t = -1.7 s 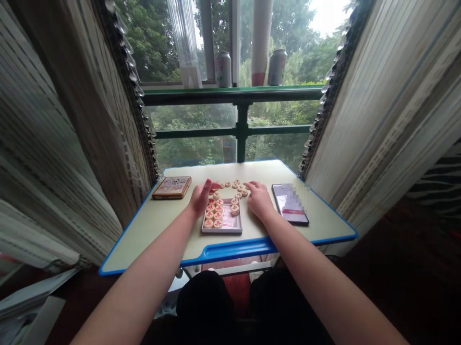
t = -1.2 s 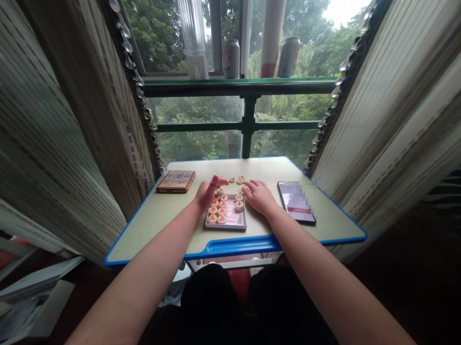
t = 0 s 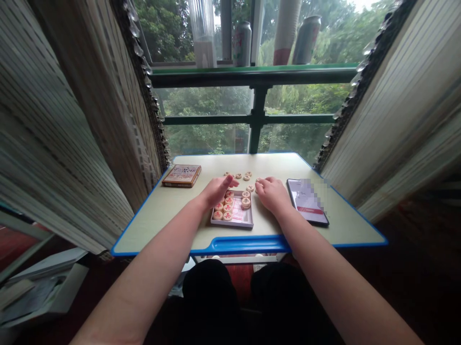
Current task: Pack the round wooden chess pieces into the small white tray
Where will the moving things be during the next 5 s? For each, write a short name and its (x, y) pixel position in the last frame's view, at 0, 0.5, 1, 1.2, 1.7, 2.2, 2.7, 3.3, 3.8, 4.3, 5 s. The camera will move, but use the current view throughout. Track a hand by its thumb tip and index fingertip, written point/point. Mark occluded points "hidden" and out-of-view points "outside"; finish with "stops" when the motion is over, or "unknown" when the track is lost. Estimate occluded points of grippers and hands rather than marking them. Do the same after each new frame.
round wooden chess piece: (246, 201) (246, 201) (246, 201) (246, 201) (246, 201) (246, 201) (242, 201) (243, 203) (244, 214) (247, 215) (248, 217)
left hand: (231, 173)/(240, 185) (230, 174)/(238, 186) (225, 171)/(234, 186) (225, 171)/(234, 187) (227, 172)/(233, 187) (224, 171)/(232, 188) (226, 171)/(230, 188) (239, 183)/(240, 194) (242, 185)/(242, 196) (241, 185)/(240, 195) (238, 181)/(238, 191)
right hand: (257, 183)/(257, 183) (259, 185)/(256, 187) (263, 186)/(256, 182) (263, 185)/(256, 184) (270, 191)/(264, 190) (257, 190)/(255, 188) (241, 204)/(241, 199) (244, 207)/(244, 202) (245, 217)/(244, 212) (247, 214)/(244, 213) (258, 189)/(257, 193)

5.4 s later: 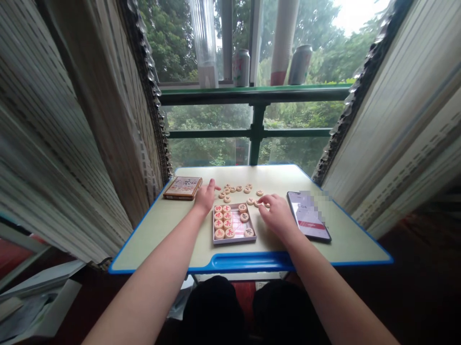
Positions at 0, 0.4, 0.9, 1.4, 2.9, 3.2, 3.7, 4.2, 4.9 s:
round wooden chess piece: (257, 204) (257, 204) (257, 204) (257, 204) (257, 202) (254, 203) (252, 194) (258, 169) (259, 166)
left hand: (212, 177)/(220, 190) (216, 179)/(223, 185) (219, 182)/(226, 190) (222, 184)/(230, 194) (225, 187)/(228, 194) (226, 187)/(230, 197) (217, 198)/(226, 197) (220, 196)/(226, 195) (224, 195)/(226, 195)
right hand: (262, 205)/(257, 205) (242, 184)/(237, 184) (246, 194)/(238, 192) (259, 192)/(251, 181) (259, 206)/(258, 204) (253, 204)/(259, 204) (250, 197)/(252, 195) (257, 168)/(260, 169) (259, 166)/(262, 171)

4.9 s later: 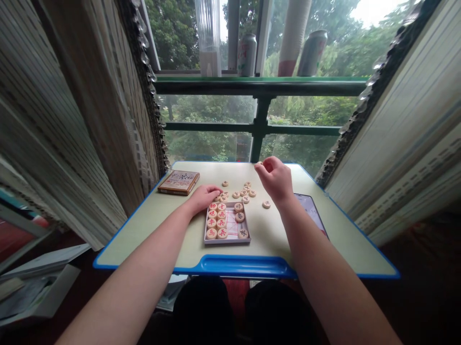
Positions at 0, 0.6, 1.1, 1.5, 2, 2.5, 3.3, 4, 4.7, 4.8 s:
round wooden chess piece: (259, 164) (252, 171) (238, 181) (240, 213) stops
left hand: (220, 192)/(223, 193) (225, 192)/(224, 195) (224, 186)/(223, 189) (228, 189)/(229, 192) (229, 192)/(227, 196) (226, 192)/(225, 197) (235, 207)/(236, 207) (235, 205)/(235, 206) (227, 198)/(230, 201) (228, 201)/(231, 203)
right hand: (259, 164)/(262, 169) (251, 171)/(257, 174) (238, 184)/(240, 180) (240, 215)/(243, 213) (239, 218)/(241, 216) stops

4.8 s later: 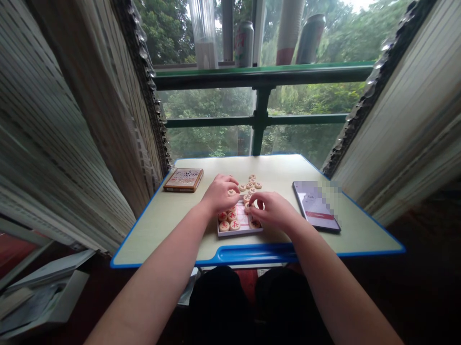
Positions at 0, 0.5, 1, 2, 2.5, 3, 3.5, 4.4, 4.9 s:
round wooden chess piece: hidden hidden hidden (254, 192) (258, 192) (259, 184) (249, 186) (254, 201) (251, 205)
left hand: (237, 194)/(239, 196) (245, 203)/(240, 201) (240, 197)/(238, 197) (224, 184)/(232, 185) (227, 187)/(235, 189) (229, 190)/(236, 190) (246, 190)/(247, 178) (255, 207)/(254, 200) (252, 216)/(254, 213)
right hand: (249, 208)/(251, 208) (258, 196)/(257, 199) (264, 185)/(260, 185) (255, 186)/(252, 186) (258, 186)/(258, 185) (257, 184)/(256, 181) (252, 188)/(252, 185) (255, 180)/(257, 189) (254, 186)/(253, 193)

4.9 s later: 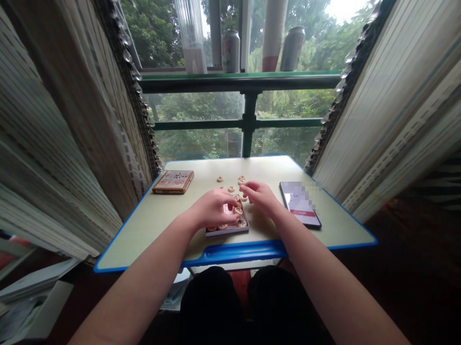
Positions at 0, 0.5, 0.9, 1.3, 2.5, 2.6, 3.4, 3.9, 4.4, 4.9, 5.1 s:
round wooden chess piece: (237, 204) (239, 203) (240, 206) (240, 206) (238, 215) (238, 215) (239, 213) (235, 218) (238, 217) stops
left hand: (238, 215)/(240, 212) (239, 208)/(241, 204) (241, 209)/(240, 206) (240, 213)/(242, 203) (235, 220)/(235, 213) (236, 220)/(236, 213) (239, 211)/(232, 217) (230, 213)/(233, 220) (234, 214)/(238, 219) (235, 213)/(236, 216) (234, 213)/(235, 216)
right hand: (240, 186)/(240, 193) (243, 210)/(242, 203) (241, 210)/(240, 207) (243, 209)/(243, 207) (251, 201)/(248, 202) stops

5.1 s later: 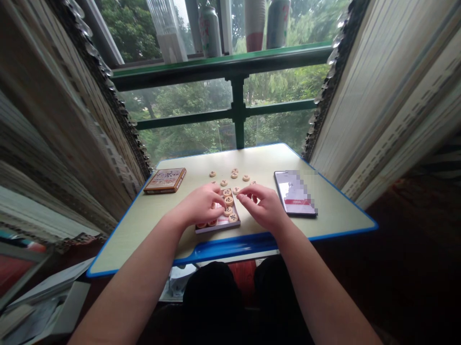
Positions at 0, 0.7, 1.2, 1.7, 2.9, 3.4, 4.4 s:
left hand: (224, 208)/(226, 211) (227, 211)/(225, 214) (228, 211)/(225, 215) (228, 212)/(226, 215) (228, 215)/(226, 216) (231, 213)/(225, 216) (240, 220)/(238, 221)
right hand: (239, 196)/(237, 198) (239, 195)/(238, 199) (239, 195)/(238, 200) (240, 194)/(238, 199) (237, 213)/(230, 218) (235, 211)/(230, 217) (241, 189)/(241, 203)

